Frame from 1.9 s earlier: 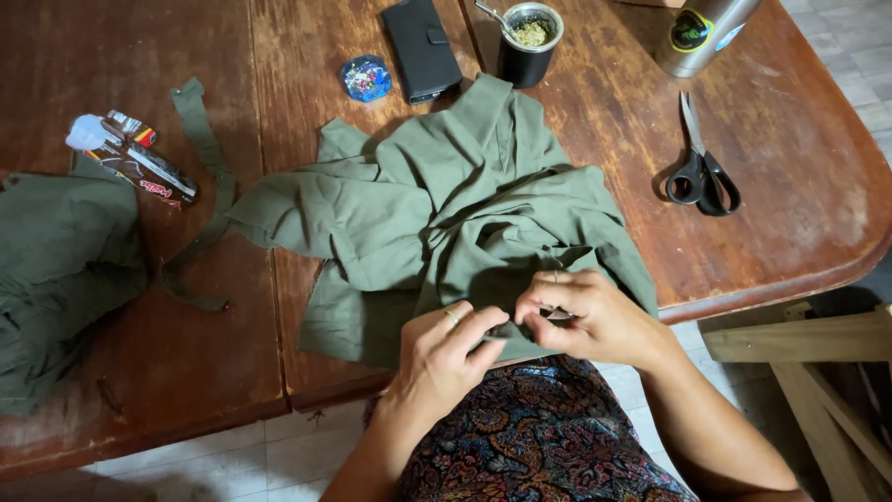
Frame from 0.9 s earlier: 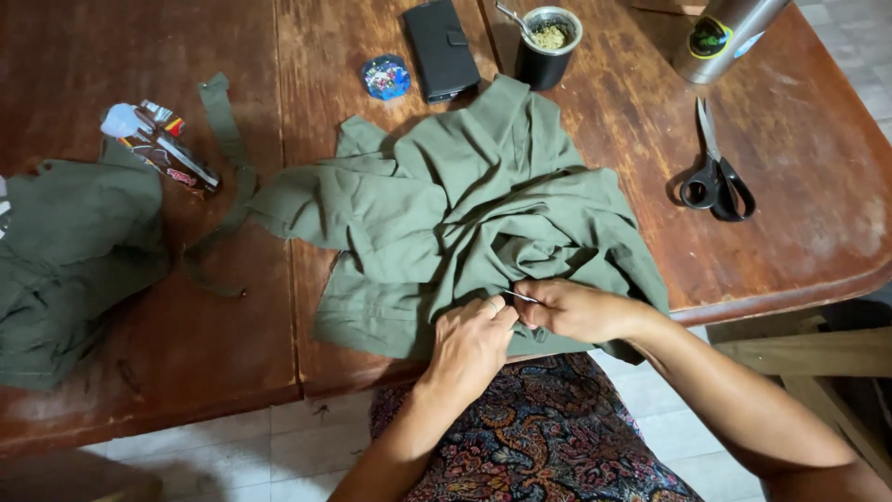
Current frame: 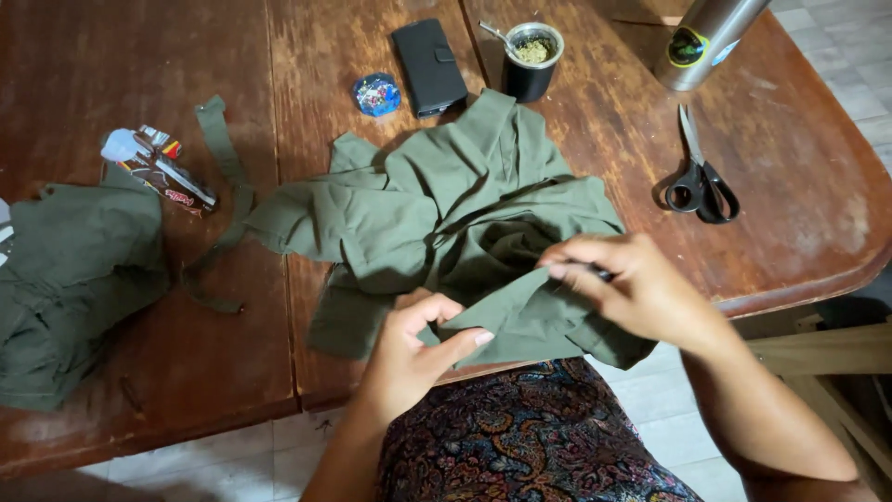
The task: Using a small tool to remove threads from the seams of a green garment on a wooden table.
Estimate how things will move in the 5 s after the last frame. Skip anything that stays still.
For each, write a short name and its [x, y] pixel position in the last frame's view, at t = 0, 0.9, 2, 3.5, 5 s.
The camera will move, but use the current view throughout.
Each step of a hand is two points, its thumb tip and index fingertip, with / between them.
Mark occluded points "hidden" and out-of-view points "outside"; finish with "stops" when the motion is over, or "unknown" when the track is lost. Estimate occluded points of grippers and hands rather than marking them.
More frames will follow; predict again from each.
small metal thread snips: [591, 269] [647, 158] [562, 235] [543, 295] [548, 308]
left hand: [483, 338]/[467, 333] [394, 303]/[389, 325] [520, 269]/[506, 293] [520, 278]/[526, 283] [515, 276]/[513, 290]
right hand: [553, 276]/[538, 273] [605, 143]/[612, 131] [537, 244]/[549, 222] [537, 302]/[546, 318] [507, 313]/[528, 297]

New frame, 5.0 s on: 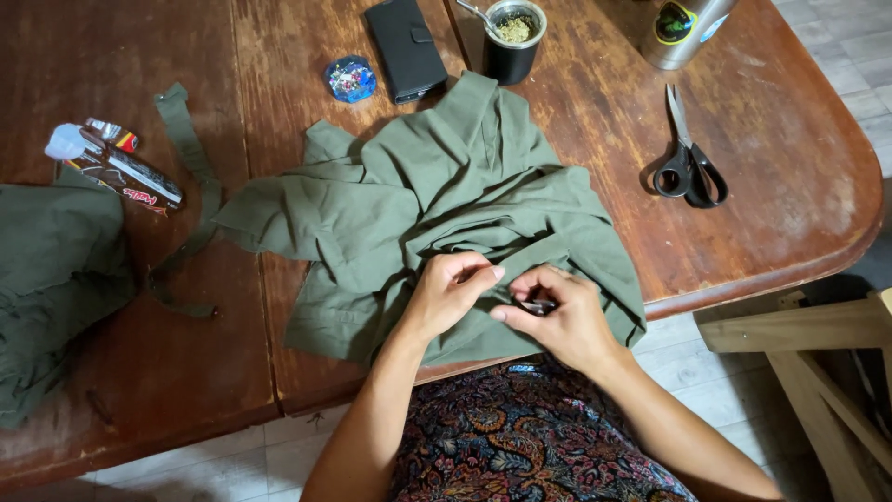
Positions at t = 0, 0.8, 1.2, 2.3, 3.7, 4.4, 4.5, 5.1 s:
small metal thread snips: [535, 305] [537, 295] [543, 309] [552, 295] [554, 290] [567, 297] [567, 304] [554, 332]
left hand: [500, 273]/[498, 287] [500, 278]/[497, 290] [501, 279]/[495, 290] [485, 272]/[487, 288] [486, 311]/[486, 270] [502, 319]/[510, 323] [515, 329]/[518, 334] [513, 340]/[514, 344]
right hand: [492, 312]/[514, 294] [502, 299]/[506, 297] [504, 313]/[498, 305] [516, 284]/[510, 269] [513, 301]/[517, 288] [529, 305]/[537, 299] [538, 314]/[541, 308] [523, 323]/[525, 327]

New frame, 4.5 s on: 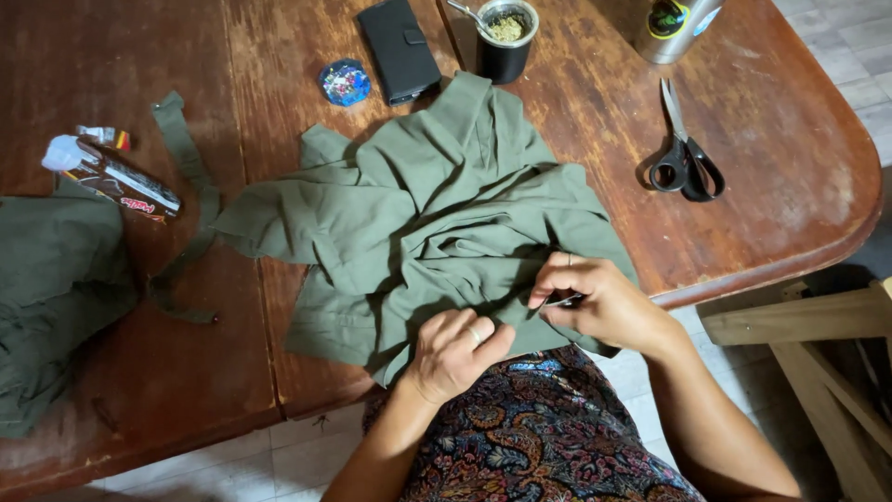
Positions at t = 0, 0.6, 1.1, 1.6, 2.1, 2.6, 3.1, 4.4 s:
small metal thread snips: [562, 301] [548, 329] [568, 289] [553, 320] [553, 285] [553, 262] [523, 244] [493, 260]
left hand: [510, 327]/[513, 332] [508, 338]/[509, 342] [499, 324]/[518, 318] [499, 313]/[502, 311] [482, 317]/[492, 315] [485, 318]/[497, 308] [468, 305]/[470, 292] [462, 311]/[463, 301]
right hand: [533, 312]/[535, 306] [517, 321]/[520, 325] [527, 292]/[528, 301] [516, 331]/[514, 339] [526, 293]/[517, 299] [520, 282]/[519, 292] [499, 265]/[502, 272] [472, 285]/[467, 293]

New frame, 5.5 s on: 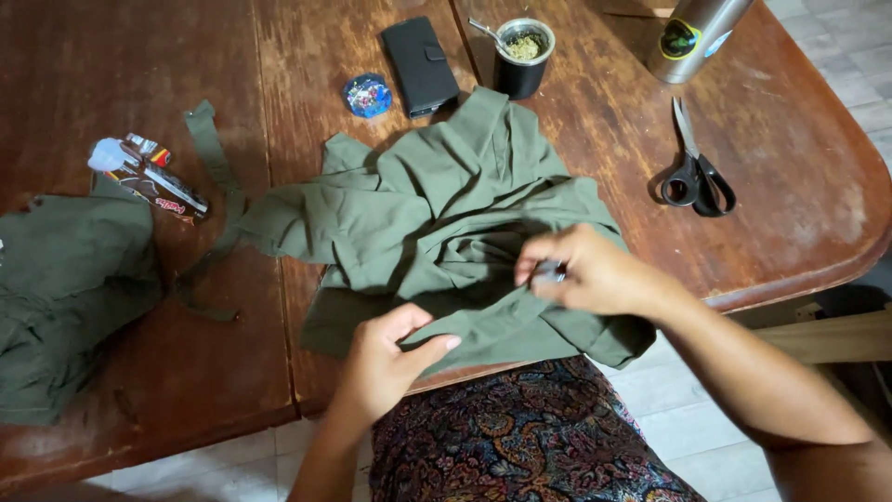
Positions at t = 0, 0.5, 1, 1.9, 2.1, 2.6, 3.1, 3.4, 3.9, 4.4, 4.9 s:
small metal thread snips: [549, 271] [620, 190] [556, 233] [541, 273] [542, 271] [545, 271] [544, 271] [544, 270] [551, 280] [560, 291] [553, 291]
left hand: [456, 341]/[437, 347] [342, 296]/[363, 285] [384, 350]/[389, 355] [523, 255]/[525, 248] [524, 254]/[527, 245] [527, 256]/[529, 247] [526, 257]/[528, 248] [527, 256]/[528, 248] [524, 252]/[528, 245] [521, 259]/[521, 259] [520, 262]/[520, 265]
right hand: [525, 289]/[519, 286] [588, 206]/[581, 200] [554, 238]/[549, 238] [545, 285]/[544, 298] [546, 283]/[544, 294] [550, 280]/[549, 293] [548, 279]/[547, 292] [547, 281]/[546, 290] [530, 336]/[533, 350] [518, 304]/[533, 288] [524, 290]/[520, 285]

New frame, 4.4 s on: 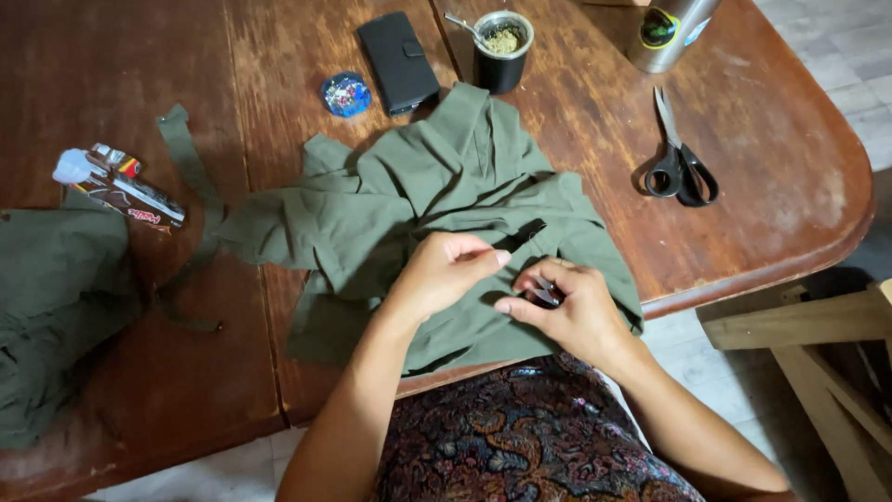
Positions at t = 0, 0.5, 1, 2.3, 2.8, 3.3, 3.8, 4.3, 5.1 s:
small metal thread snips: [544, 291] [537, 291] [542, 310] [514, 250] [519, 299] [518, 303] [521, 321] [503, 312] [482, 278]
left hand: [505, 259]/[505, 259] [504, 262]/[504, 265] [491, 261]/[494, 265] [469, 298]/[478, 295] [477, 310]/[480, 305] [480, 304]/[482, 306] [476, 294]/[479, 303] [462, 291]/[463, 300] [437, 327]/[444, 332]
right hand: [502, 306]/[517, 289] [507, 291]/[503, 286] [498, 309]/[489, 305] [507, 268]/[507, 257] [486, 300]/[487, 294] [483, 300]/[489, 298] [487, 319]/[492, 329] [482, 321]/[485, 326] [496, 293]/[504, 293]

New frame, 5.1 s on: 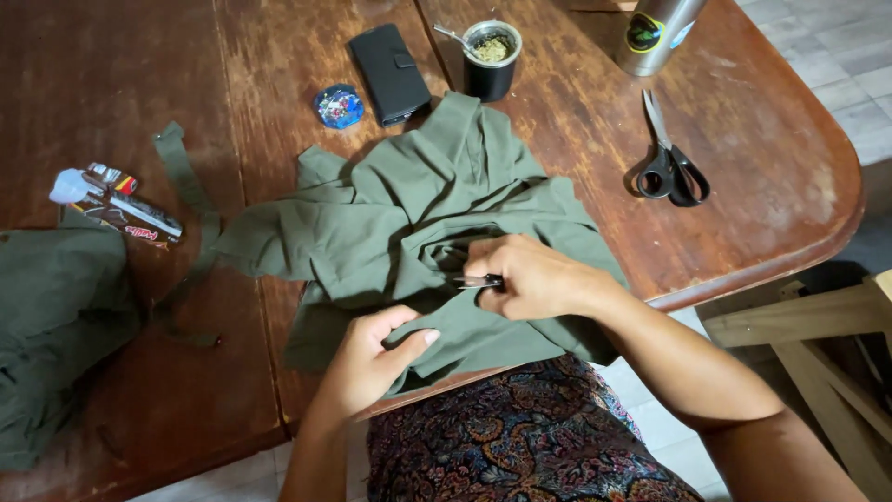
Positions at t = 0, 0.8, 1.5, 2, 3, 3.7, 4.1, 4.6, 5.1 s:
small metal thread snips: [478, 282] [522, 277] [517, 325] [509, 336] [509, 300] [503, 239] [453, 331] [468, 331] [482, 330]
left hand: [434, 332]/[442, 337] [445, 312]/[438, 299] [483, 361]/[478, 341] [469, 346]/[477, 341] [406, 322]/[408, 315] [430, 320]/[436, 313] [430, 318]/[441, 315] [430, 319]/[444, 317] [430, 317]/[442, 323]
right hand: [493, 297]/[500, 296] [492, 280]/[492, 280] [483, 325]/[485, 323] [481, 340]/[484, 324] [503, 314]/[501, 311] [489, 254]/[484, 228] [448, 334]/[463, 361] [463, 325]/[458, 338] [448, 330]/[444, 318]

